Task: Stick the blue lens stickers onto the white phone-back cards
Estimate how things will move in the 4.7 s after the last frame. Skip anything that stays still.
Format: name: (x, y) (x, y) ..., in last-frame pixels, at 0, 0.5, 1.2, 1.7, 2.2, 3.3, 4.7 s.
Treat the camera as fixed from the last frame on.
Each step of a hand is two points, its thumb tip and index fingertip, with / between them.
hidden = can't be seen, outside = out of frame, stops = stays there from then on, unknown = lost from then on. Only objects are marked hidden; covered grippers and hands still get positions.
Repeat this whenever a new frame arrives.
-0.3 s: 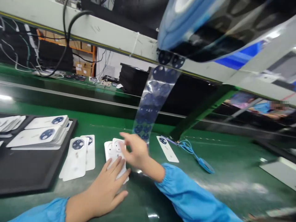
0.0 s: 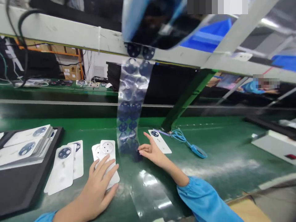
round blue lens sticker: hidden (140, 158) (117, 151) (101, 147) (102, 144) (103, 147) (105, 149)
left hand: (112, 180)/(118, 166) (118, 173)/(121, 160) (125, 186)/(126, 164) (104, 174)/(108, 168) (105, 174)/(109, 168) (105, 178)/(110, 170) (105, 177)/(109, 170)
right hand: (140, 148)/(143, 131) (143, 164)/(139, 161) (164, 167)/(166, 169) (101, 144)/(106, 142) (106, 141)/(108, 142) (106, 144)/(105, 142) (108, 146)/(106, 145)

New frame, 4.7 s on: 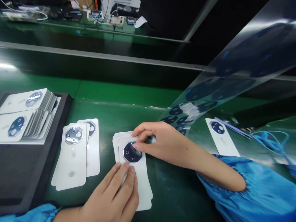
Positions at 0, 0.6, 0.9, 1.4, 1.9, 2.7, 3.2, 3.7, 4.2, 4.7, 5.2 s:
white phone-back card: (136, 173) (136, 173) (136, 173) (136, 173) (136, 173) (60, 169) (66, 162) stops
round blue lens sticker: (133, 152) (132, 152) (132, 152) (132, 150) (131, 150) (71, 143) (74, 140) stops
clear film strip of blue stickers: (227, 80) (227, 80) (227, 80) (227, 80) (227, 80) (227, 80) outside hidden (285, 51) (253, 66) (225, 66)
left hand: (130, 193)/(136, 181) (132, 194)/(137, 183) (130, 194)/(137, 181) (130, 195)/(136, 181) (132, 197)/(137, 182) outside/(150, 198) (135, 199)/(147, 185) outside/(118, 194) (138, 204)/(129, 176) (149, 217)/(167, 208) (155, 219)/(163, 215)
right hand: (137, 144)/(133, 140) (139, 144)/(133, 142) (130, 150)/(133, 148) (130, 152)/(138, 134) (137, 151)/(135, 140) (75, 144)/(80, 133) (189, 149)/(229, 120) (195, 221)/(197, 221) (184, 208)/(190, 200) outside outside

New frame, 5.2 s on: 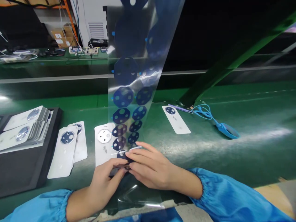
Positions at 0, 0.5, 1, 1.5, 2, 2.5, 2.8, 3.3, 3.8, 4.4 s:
round blue lens sticker: hidden (149, 164) (101, 133) (105, 136) stops
left hand: (122, 167)/(126, 163) (129, 216)/(133, 174) (110, 168)/(116, 153) (113, 166)/(117, 153) (114, 164)/(117, 153) (113, 164)/(117, 152) (113, 165)/(118, 152) (113, 165)/(118, 152) stops
right hand: (133, 170)/(129, 168) (171, 162)/(170, 162) (101, 130)/(107, 132) (107, 132)/(111, 126) (108, 133)/(111, 129) (108, 133)/(112, 130) (107, 133)/(111, 129) (107, 132)/(111, 129) (108, 133)/(111, 130) (109, 135)/(107, 132)

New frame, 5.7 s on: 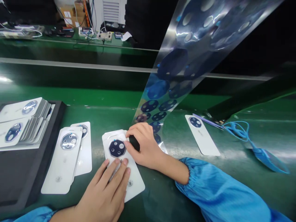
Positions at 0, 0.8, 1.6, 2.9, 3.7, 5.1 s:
white phone-back card: (124, 166) (124, 166) (121, 159) (59, 167) stops
round blue lens sticker: (117, 148) (117, 148) (127, 136) (64, 145) stops
round blue lens sticker: hidden hidden hidden hidden (159, 154) (114, 145)
clear film strip of blue stickers: (183, 65) (183, 65) (183, 65) (167, 52) (181, 55) (180, 50)
left hand: (125, 191)/(131, 172) (126, 193)/(131, 173) (130, 218)/(137, 197) (140, 216)/(145, 198) (130, 217)/(150, 193) (132, 197)/(135, 177)
right hand: (128, 141)/(127, 140) (129, 144)/(130, 142) (128, 139)/(134, 127) (155, 159)/(153, 135) (168, 169)/(162, 167) (116, 143)/(117, 143)

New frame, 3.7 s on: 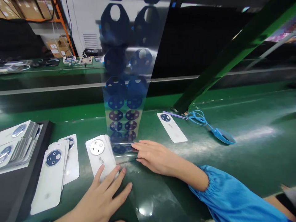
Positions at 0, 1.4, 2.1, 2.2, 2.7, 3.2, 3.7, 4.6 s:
round blue lens sticker: (132, 149) (83, 148) (82, 161) (83, 162) (93, 148) (83, 146) (86, 147) (87, 146)
clear film strip of blue stickers: (128, 77) (121, 77) stops
left hand: (119, 215)/(131, 185) (116, 192)/(118, 174) (89, 162)/(89, 172) (90, 163)/(90, 172) (88, 164)/(86, 150) (114, 186)/(114, 169) stops
right hand: (138, 159)/(136, 159) (96, 147)/(98, 147) (97, 154)/(94, 155) (99, 150)/(96, 146) (103, 142)/(105, 146) (94, 143)/(96, 146) (96, 144)/(99, 147) (99, 144)/(99, 148)

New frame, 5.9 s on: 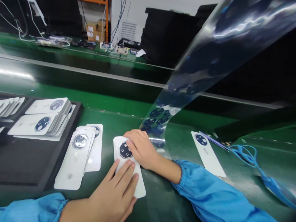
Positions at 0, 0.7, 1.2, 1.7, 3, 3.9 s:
white phone-back card: (130, 167) (133, 177) (67, 169) (66, 173) stops
round blue lens sticker: (126, 150) (132, 154) (71, 150) stops
clear film strip of blue stickers: (194, 71) (233, 62) (193, 81) (215, 98) (283, 97) hidden
left hand: (136, 197)/(138, 178) (125, 205)/(136, 192) (51, 204)/(71, 196) (153, 204)/(132, 169) (172, 205)/(169, 179) outside/(178, 188)
right hand: (128, 141)/(123, 139) (175, 137)/(177, 128) (177, 142)/(193, 126) (198, 186)/(185, 166) outside outside

